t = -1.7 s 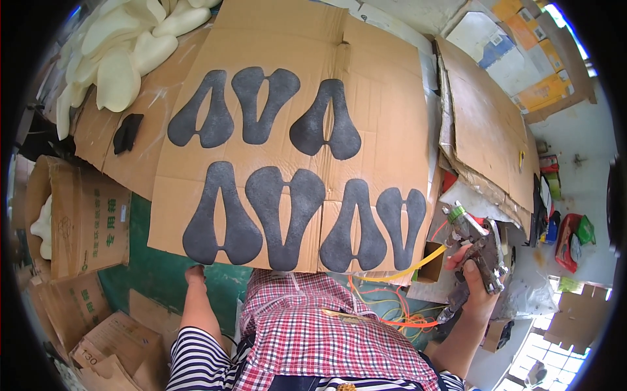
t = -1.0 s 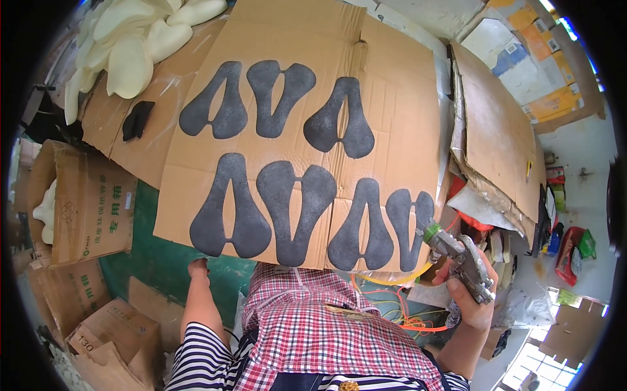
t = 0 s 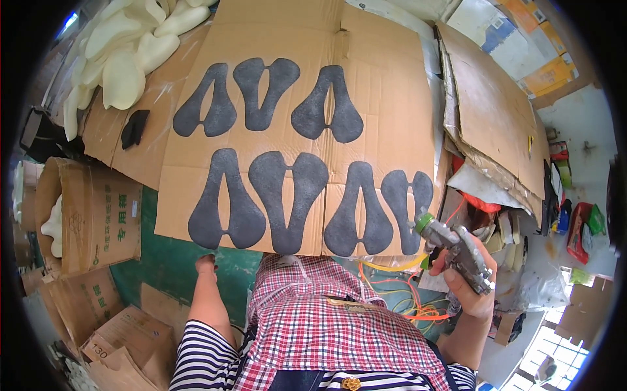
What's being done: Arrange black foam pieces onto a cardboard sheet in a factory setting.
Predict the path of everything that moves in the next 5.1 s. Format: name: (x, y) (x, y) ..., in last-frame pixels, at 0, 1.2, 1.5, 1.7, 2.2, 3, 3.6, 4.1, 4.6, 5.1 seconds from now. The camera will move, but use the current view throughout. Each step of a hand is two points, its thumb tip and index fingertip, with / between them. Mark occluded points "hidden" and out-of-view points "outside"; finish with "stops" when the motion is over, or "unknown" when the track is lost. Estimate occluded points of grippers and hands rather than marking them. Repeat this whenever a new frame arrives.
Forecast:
metal spray gun with green nozzle: (458, 251) (479, 264) (475, 275) (481, 267) (480, 263) (453, 241) (389, 261) (390, 273) (416, 280) (443, 279)
black saddle-shaped foam piece: (134, 128) (134, 128) (134, 128) (134, 128) (134, 128) (134, 128) (134, 128) (165, 123) (160, 119) (201, 83)
left hand: (211, 254)/(212, 254) (211, 247)/(212, 249) (212, 246)/(214, 247) (211, 248)/(213, 248) (210, 249)/(211, 249) (136, 184)/(134, 182) (145, 136)/(143, 139) (155, 130)/(153, 134) (161, 117)/(159, 122) (182, 61)/(191, 57)
right hand: (449, 272)/(457, 228) (463, 284)/(473, 245) (462, 293)/(473, 256) (468, 287)/(478, 251) (467, 281)/(478, 244) (428, 260)/(441, 237) (360, 275)/(392, 240) (364, 286)/(392, 254) (396, 290)/(415, 263) (427, 289)/(440, 264)

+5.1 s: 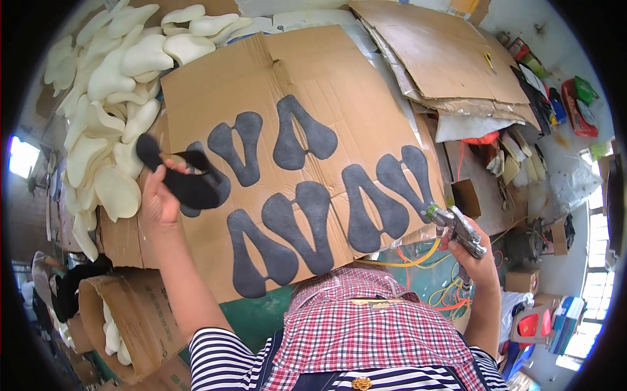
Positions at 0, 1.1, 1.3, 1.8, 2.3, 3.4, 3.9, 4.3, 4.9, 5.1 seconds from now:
metal spray gun with green nozzle: (458, 230) (487, 199) (484, 191) (474, 187) (469, 185) (487, 170) (491, 155) (501, 155) (504, 160) (506, 157)
black saddle-shaped foam piece: (184, 180) (328, 70) (328, 97) (342, 113) stops
left hand: (159, 165)/(165, 158) (328, 85)/(327, 91) (339, 120)/(341, 123) (352, 141)/(358, 145) (363, 144)/(364, 148) (363, 141)/(357, 126) (366, 148)/(358, 129) (366, 147)/(358, 129) unknown
right hand: (448, 246)/(450, 218) (484, 209)/(479, 193) (481, 202)/(477, 187) (472, 199)/(467, 182) (468, 195)/(464, 179) (488, 184)/(479, 160) (489, 169)/(480, 144) (497, 168)/(491, 149) (502, 171)/(495, 154) (506, 170)/(499, 152)

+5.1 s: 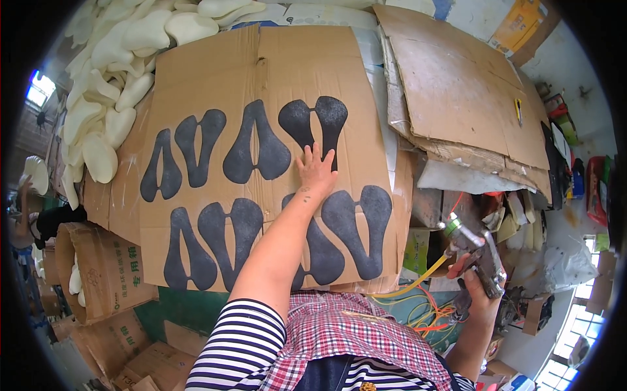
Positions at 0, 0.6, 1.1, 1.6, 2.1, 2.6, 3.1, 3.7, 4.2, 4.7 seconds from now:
metal spray gun with green nozzle: (478, 254) (472, 259) (471, 256) (479, 264) (489, 256) (492, 249) (472, 262) (469, 242) (473, 231) (468, 268)
right hand: (467, 273)/(474, 241) (462, 279)/(467, 247) (461, 277)/(468, 242) (469, 284)/(475, 250) (478, 272)/(476, 253) (478, 264)/(476, 251) (462, 280)/(461, 256) (458, 263)/(461, 229) (461, 251)/(458, 234) (457, 290)/(459, 250)

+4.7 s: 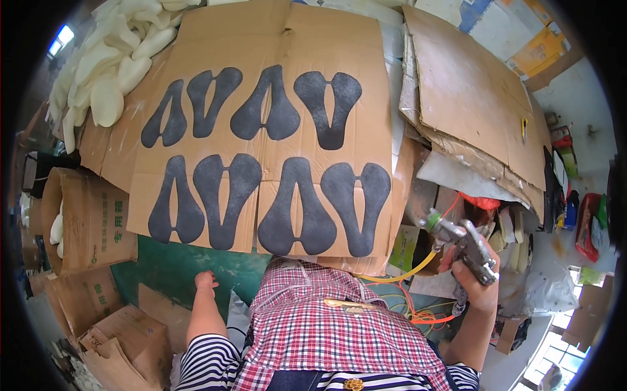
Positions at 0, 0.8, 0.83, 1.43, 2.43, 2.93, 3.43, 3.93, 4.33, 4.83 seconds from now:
metal spray gun with green nozzle: (466, 245) (469, 263) (468, 263) (474, 265) (488, 248) (474, 249) (479, 254) (458, 265) (444, 273) (430, 301)
left hand: (210, 270)/(211, 271) (209, 264)/(211, 265) (209, 263)/(211, 264) (211, 258)/(214, 257) (210, 240)/(214, 234) (195, 248)/(198, 242) (154, 245)/(163, 238) (138, 233)/(144, 224) (143, 225)/(147, 220) (145, 227)/(150, 222)
right hand: (454, 266)/(459, 228) (454, 288)/(460, 249) (454, 287)/(461, 249) (461, 286)/(467, 249) (474, 264)/(476, 247) (453, 271)/(461, 241) (457, 266)/(456, 254) (437, 277)/(440, 260) (416, 294)/(433, 254) (406, 315)/(421, 288)

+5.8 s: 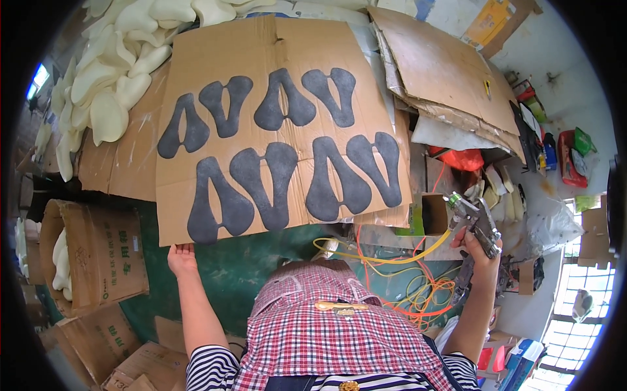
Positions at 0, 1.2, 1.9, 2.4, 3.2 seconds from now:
metal spray gun with green nozzle: (478, 224) (334, 259) (412, 100) (482, 153) (432, 230)
black saddle-shaped foam piece: (332, 92) (325, 109) (185, 59) (196, 38) (283, 60)
large brown cardboard sheet: (278, 129) (286, 198) (176, 183) (306, 114) (340, 134)
left hand: (170, 241)/(175, 236) (194, 309)/(198, 291) outside (492, 231)/(484, 210) (217, 207)/(210, 206)
right hand: (469, 234)/(465, 229) (326, 264)/(326, 260) (414, 117)/(406, 77) (478, 151)/(475, 148) (426, 230)/(425, 229)

